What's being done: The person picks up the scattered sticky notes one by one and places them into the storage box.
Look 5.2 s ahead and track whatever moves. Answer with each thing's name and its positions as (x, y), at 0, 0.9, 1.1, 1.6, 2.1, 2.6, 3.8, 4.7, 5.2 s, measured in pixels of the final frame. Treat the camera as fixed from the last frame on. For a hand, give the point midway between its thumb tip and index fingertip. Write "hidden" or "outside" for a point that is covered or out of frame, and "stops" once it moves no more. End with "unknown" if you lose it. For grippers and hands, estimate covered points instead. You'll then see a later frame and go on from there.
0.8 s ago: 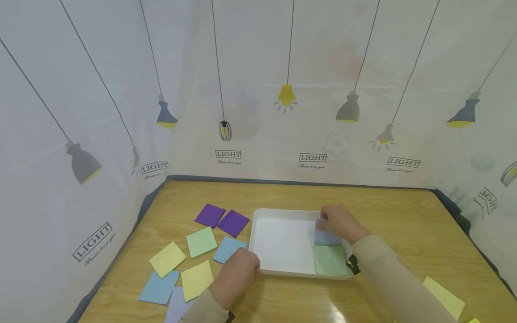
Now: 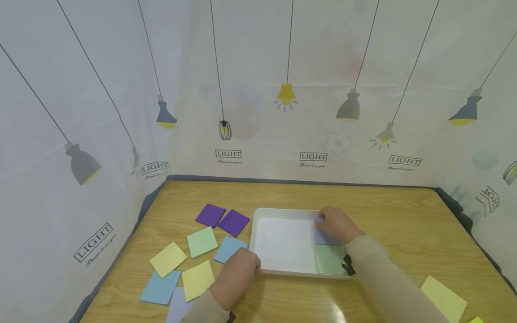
right hand: (316, 220) (316, 220) (317, 219) (323, 221) (329, 224) (340, 230) (383, 250) (417, 274) (427, 280)

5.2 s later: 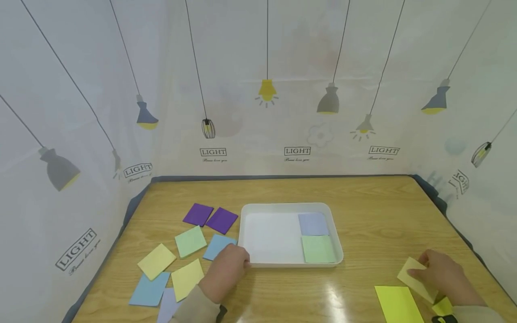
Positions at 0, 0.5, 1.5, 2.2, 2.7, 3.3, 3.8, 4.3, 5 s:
pale yellow sticky note pad: (419, 280) (418, 276) (401, 250) (386, 242) (368, 234) (346, 230) (323, 234) (306, 236) (289, 245)
right hand: (406, 263) (406, 258) (397, 232) (382, 223) (365, 217) (342, 215) (319, 217) (302, 219) (285, 227)

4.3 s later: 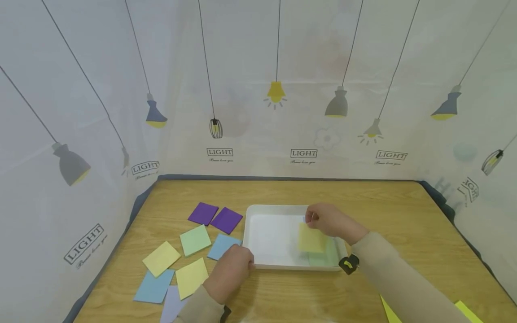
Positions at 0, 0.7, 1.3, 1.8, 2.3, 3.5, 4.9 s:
pale yellow sticky note pad: (313, 239) (295, 247) (293, 251) stops
right hand: (308, 222) (290, 229) (287, 234) (288, 235) (287, 236) (302, 226) (325, 237)

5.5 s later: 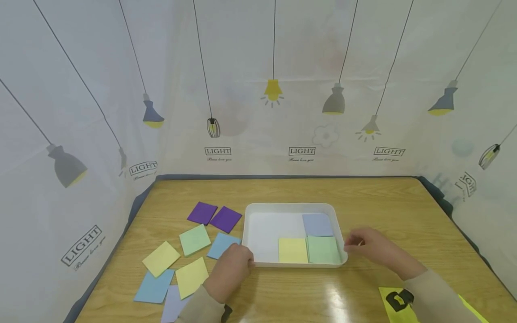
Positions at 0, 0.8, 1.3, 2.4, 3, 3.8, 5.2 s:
bright yellow sticky note pad: (399, 308) (399, 308) (399, 308) (399, 308) (405, 308) (403, 303) (381, 268)
right hand: (341, 244) (359, 255) (371, 265) (381, 281) (380, 280) (384, 276) (368, 248)

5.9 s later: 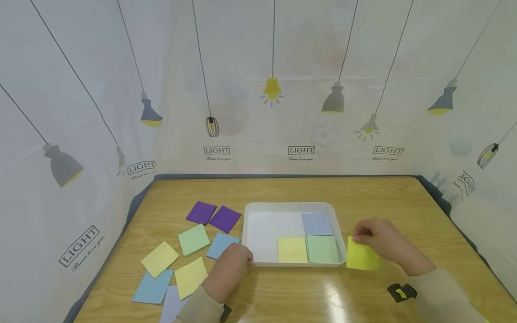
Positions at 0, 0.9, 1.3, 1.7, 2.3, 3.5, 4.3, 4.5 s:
bright yellow sticky note pad: (363, 254) (345, 243) (337, 240) (330, 237) (317, 235) (300, 227) (291, 224) (291, 224)
right hand: (350, 236) (333, 226) (325, 225) (317, 221) (306, 218) (292, 211) (284, 209) (283, 210)

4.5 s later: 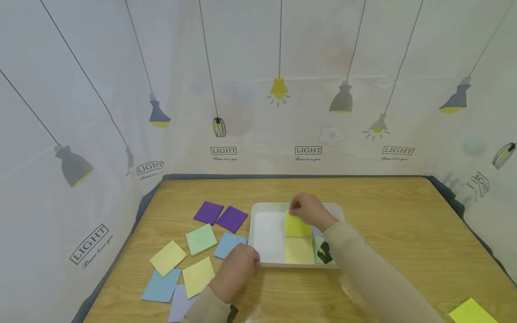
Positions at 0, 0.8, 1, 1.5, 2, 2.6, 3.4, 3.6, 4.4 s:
right hand: (290, 210) (290, 209) (290, 209) (292, 209) (301, 209) (313, 213) (326, 222) (330, 225) (343, 235)

